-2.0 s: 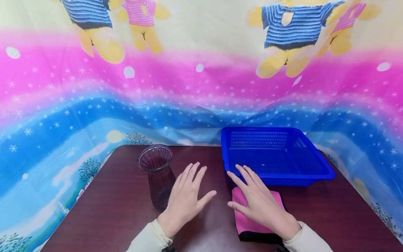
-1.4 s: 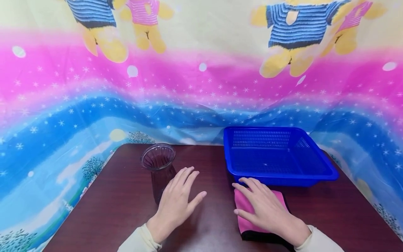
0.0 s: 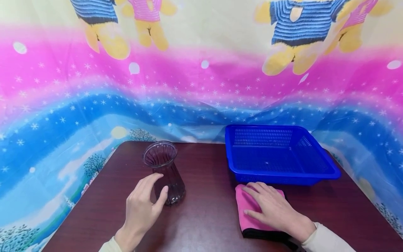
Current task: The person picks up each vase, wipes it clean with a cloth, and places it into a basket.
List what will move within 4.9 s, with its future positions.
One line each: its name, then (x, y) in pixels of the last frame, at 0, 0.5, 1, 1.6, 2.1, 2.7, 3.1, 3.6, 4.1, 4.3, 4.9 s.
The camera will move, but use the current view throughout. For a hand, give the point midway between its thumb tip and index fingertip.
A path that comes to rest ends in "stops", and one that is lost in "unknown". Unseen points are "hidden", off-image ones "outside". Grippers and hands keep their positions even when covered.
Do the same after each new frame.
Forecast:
pink cloth with black edge: (263, 211) (263, 211) (263, 211) (263, 211) (263, 210) (264, 210) (263, 209) (262, 207) (259, 205) (255, 205) (241, 206)
left hand: (165, 181) (153, 172) (157, 167) (166, 168) (167, 170) (167, 172) stops
right hand: (245, 201) (249, 201) (252, 202) (255, 206) (257, 209) (258, 208) (259, 206) (259, 201) (255, 201) (251, 201) (237, 202)

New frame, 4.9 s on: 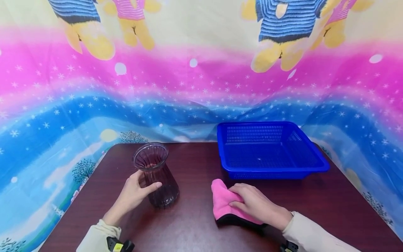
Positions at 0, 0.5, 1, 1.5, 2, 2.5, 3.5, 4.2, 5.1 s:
pink cloth with black edge: (234, 204) (223, 202) (214, 201) (206, 200) (202, 200) (197, 200) (187, 195) (183, 186) (178, 181)
right hand: (230, 200) (220, 198) (211, 197) (203, 196) (199, 196) (194, 194) (186, 189) (182, 178) (178, 176)

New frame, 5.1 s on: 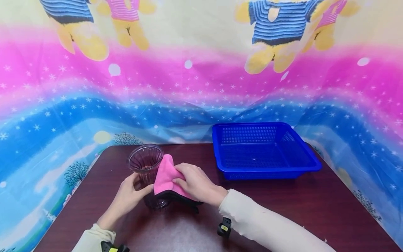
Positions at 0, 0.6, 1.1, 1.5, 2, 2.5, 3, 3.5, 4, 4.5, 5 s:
pink cloth with black edge: (174, 182) (175, 185) (179, 191) (183, 195) (186, 199) (186, 198) (184, 194) (179, 190) (173, 182) (173, 182) (175, 186)
right hand: (174, 177) (175, 183) (181, 189) (185, 194) (188, 197) (187, 197) (184, 193) (179, 187) (173, 178) (172, 180) (175, 185)

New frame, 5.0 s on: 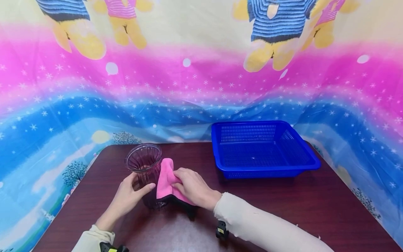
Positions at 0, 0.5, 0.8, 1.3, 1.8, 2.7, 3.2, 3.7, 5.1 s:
pink cloth with black edge: (174, 185) (177, 190) (180, 194) (183, 198) (185, 197) (177, 188) (173, 183) (171, 180) (176, 188)
right hand: (174, 185) (178, 190) (182, 194) (186, 197) (186, 195) (177, 186) (172, 180) (171, 178) (177, 188)

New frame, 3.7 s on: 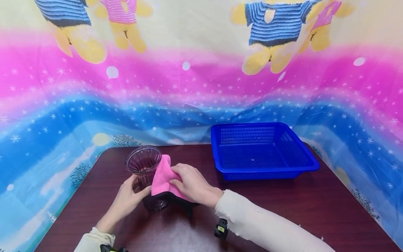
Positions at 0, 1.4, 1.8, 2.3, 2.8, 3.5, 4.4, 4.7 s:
pink cloth with black edge: (171, 182) (176, 190) (178, 193) (184, 199) (184, 199) (180, 194) (174, 187) (171, 183)
right hand: (171, 180) (177, 190) (181, 193) (186, 197) (186, 198) (182, 193) (174, 185) (171, 180)

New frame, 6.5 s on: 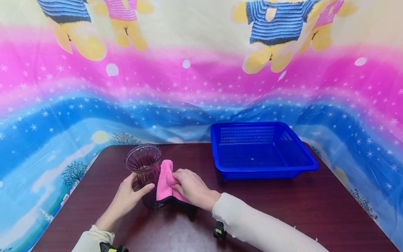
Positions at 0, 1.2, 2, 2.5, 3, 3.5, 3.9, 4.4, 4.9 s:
pink cloth with black edge: (174, 187) (180, 195) (182, 197) (179, 194) (176, 191) (172, 186) stops
right hand: (174, 186) (182, 195) (184, 196) (181, 193) (177, 189) (173, 184) (170, 180) (170, 182) (171, 183)

